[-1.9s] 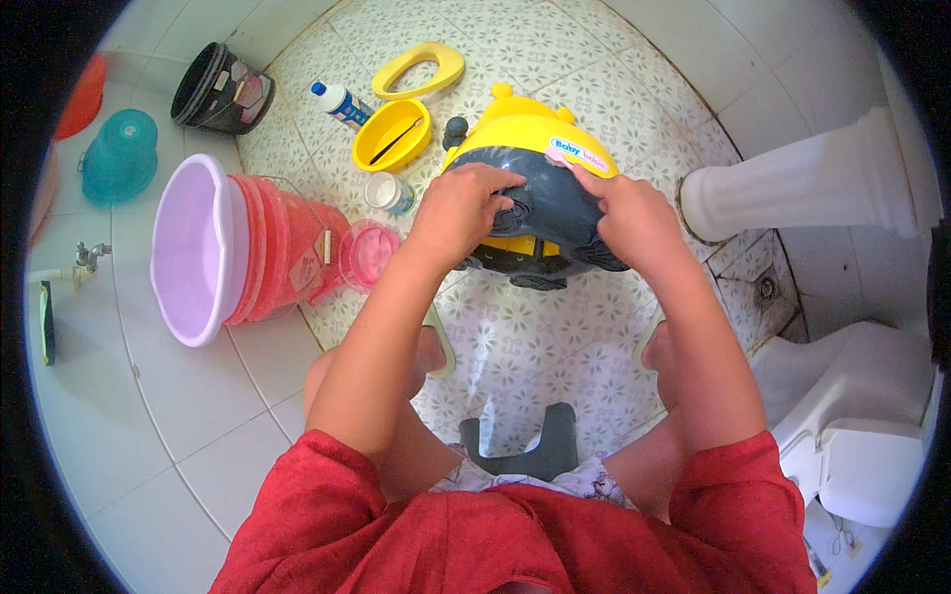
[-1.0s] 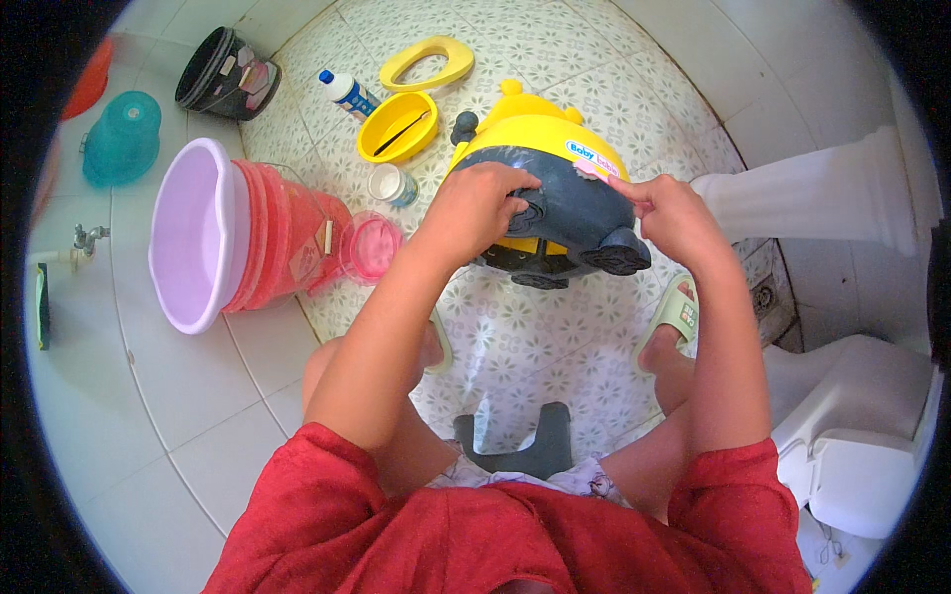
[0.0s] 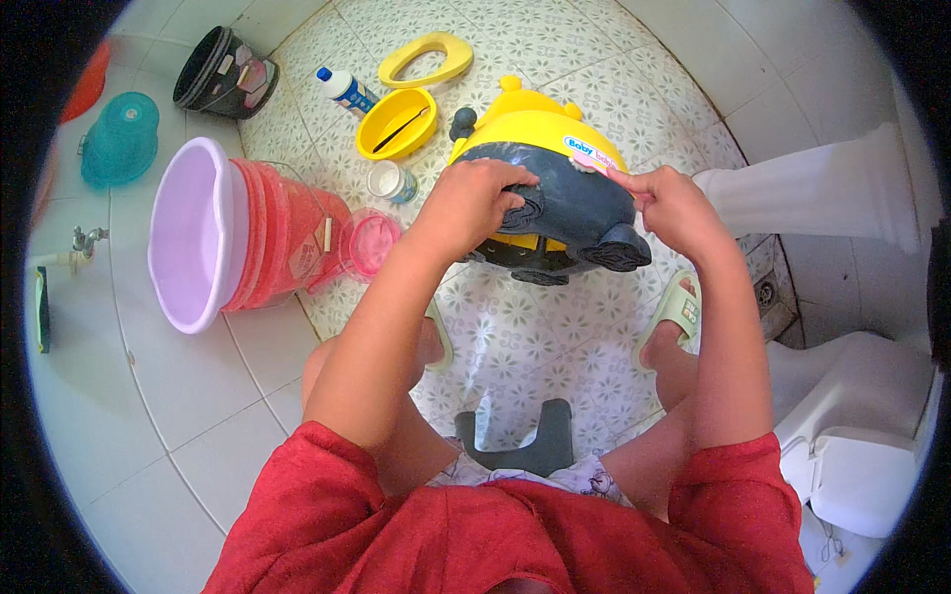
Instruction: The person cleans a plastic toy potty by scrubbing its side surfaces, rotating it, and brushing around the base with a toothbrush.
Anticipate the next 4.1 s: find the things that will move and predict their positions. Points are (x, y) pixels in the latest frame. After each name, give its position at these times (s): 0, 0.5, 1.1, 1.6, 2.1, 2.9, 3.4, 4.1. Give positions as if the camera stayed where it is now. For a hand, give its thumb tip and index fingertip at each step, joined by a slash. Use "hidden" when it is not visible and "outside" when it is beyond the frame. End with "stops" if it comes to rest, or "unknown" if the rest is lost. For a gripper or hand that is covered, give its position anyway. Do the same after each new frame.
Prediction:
pink toothbrush: (606, 171) (606, 171) (583, 166) (579, 163) (557, 178) (552, 182) (569, 169) (552, 180)
left hand: (521, 200)/(533, 177) (521, 201)/(533, 179) (526, 201)/(541, 180) (520, 201)/(526, 181) (510, 196)/(515, 174) (517, 198)/(513, 184) (520, 198)/(516, 185) (506, 193)/(502, 180)
right hand: (640, 197)/(603, 173) (634, 195)/(598, 171) (619, 195)/(581, 165) (612, 192)/(575, 164) (600, 211)/(559, 176) (596, 209)/(549, 175) (609, 206)/(565, 170) (591, 208)/(553, 176)

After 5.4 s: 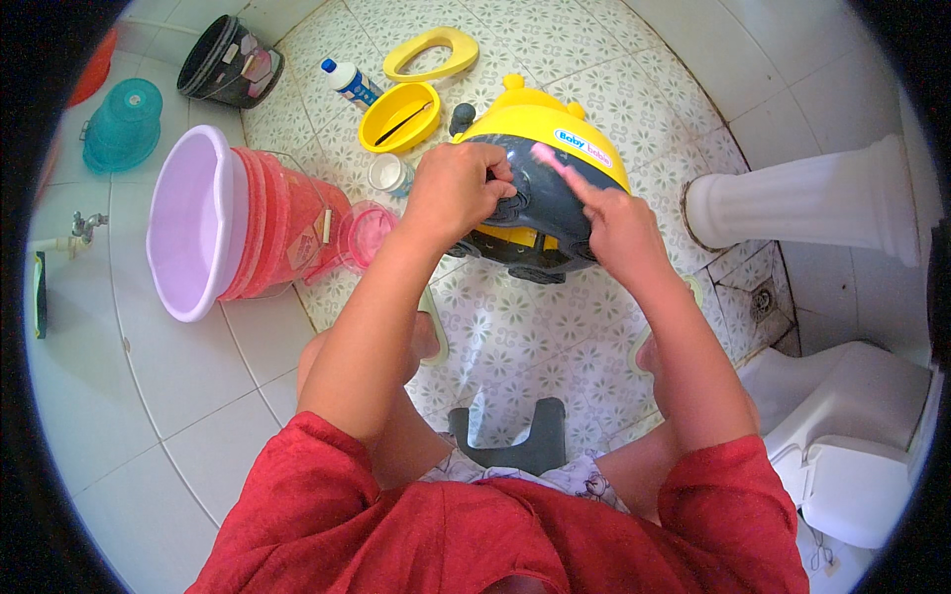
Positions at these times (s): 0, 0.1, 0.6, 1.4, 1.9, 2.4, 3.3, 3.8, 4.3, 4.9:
pink toothbrush: (563, 171) (578, 161) (552, 180) (554, 181) (544, 189) (579, 167) (545, 181) (544, 184) (542, 209) (545, 188)
left hand: (505, 187)/(500, 175) (506, 187)/(501, 175) (503, 187)/(497, 174) (508, 184)/(500, 173) (508, 183)/(501, 172) (511, 181)/(502, 171) (511, 177)/(502, 160) (516, 180)/(507, 169) (516, 175)/(503, 166) (520, 177)/(514, 160)
right hand: (595, 212)/(560, 171) (603, 205)/(572, 161) (587, 222)/(558, 172) (585, 232)/(561, 181) (582, 236)/(556, 182) (593, 223)/(574, 168) (563, 245)/(549, 183) (556, 248)/(550, 183) (546, 278)/(547, 209) (551, 261)/(554, 187)

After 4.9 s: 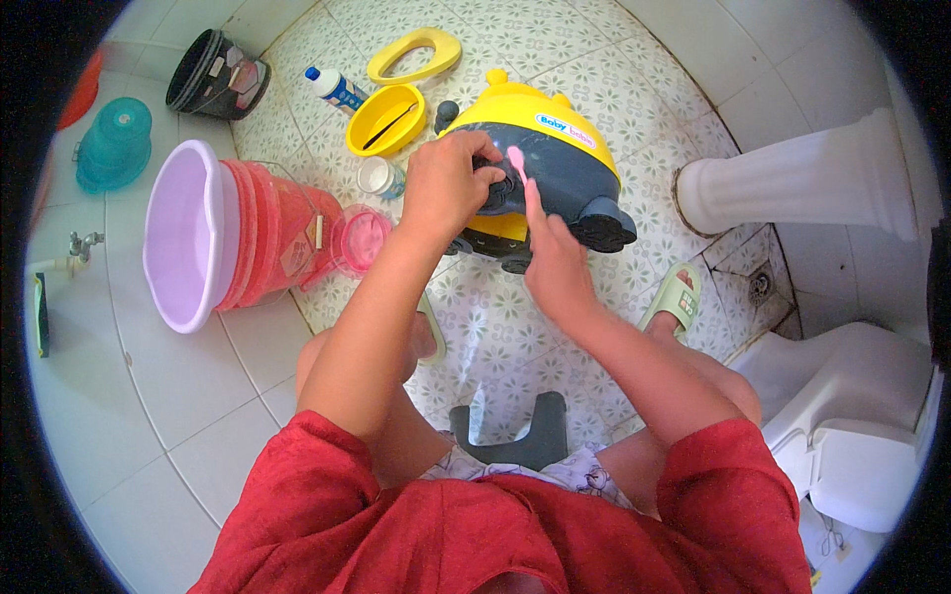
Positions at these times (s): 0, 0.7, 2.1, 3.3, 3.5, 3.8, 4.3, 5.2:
pink toothbrush: (526, 181) (529, 202) (566, 174) (585, 171) (548, 160) (576, 169) (560, 163) (536, 174)
left hand: (499, 172)/(492, 156) (501, 176)/(498, 157) (514, 191)/(511, 162) (508, 188)/(504, 158) (512, 190)/(508, 160) (511, 188)/(508, 158) (521, 185)/(515, 156) (516, 175)/(508, 150)
right hand: (537, 254)/(534, 180) (540, 264)/(540, 190) (559, 237)/(569, 173) (578, 228)/(588, 170) (554, 225)/(565, 163) (569, 229)/(583, 167) (568, 223)/(577, 163) (556, 237)/(551, 168)

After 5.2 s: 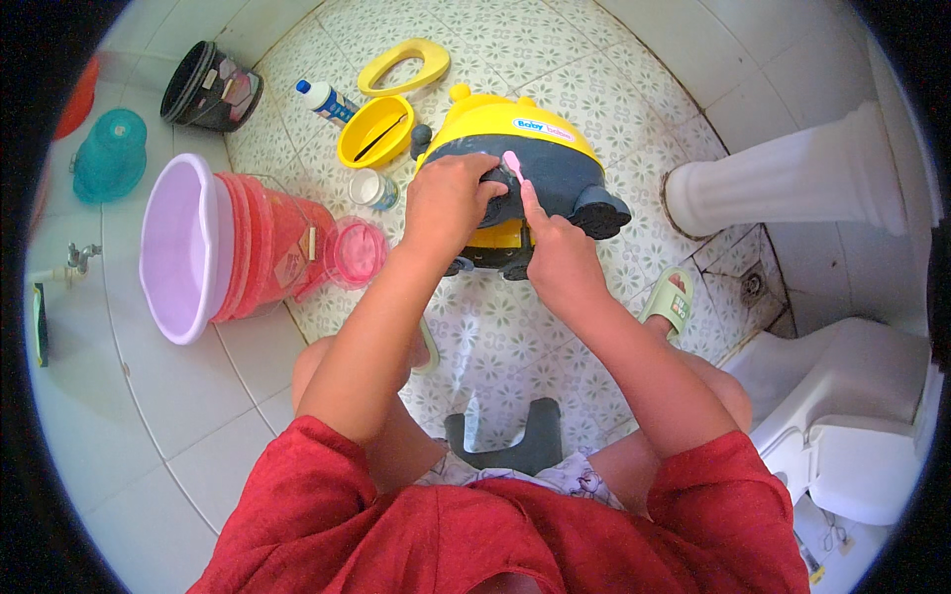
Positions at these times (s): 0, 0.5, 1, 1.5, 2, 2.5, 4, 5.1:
pink toothbrush: (523, 183) (543, 174) (555, 172) (536, 186) (518, 200) (526, 188) (515, 194) (514, 195)
right hand: (544, 244)/(537, 176) (548, 240)/(547, 172) (550, 242)/(553, 171) (546, 247)/(547, 184) (536, 257)/(533, 192) (545, 250)/(533, 186) (535, 255)/(537, 185) (534, 254)/(524, 196)

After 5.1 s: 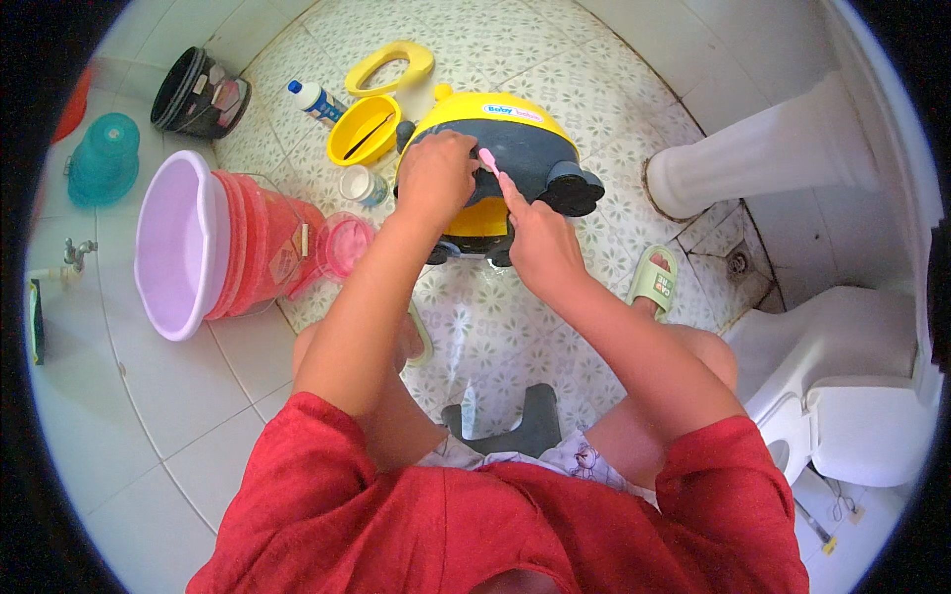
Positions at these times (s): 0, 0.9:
right hand: (520, 232)/(509, 177) (500, 228)/(508, 161)

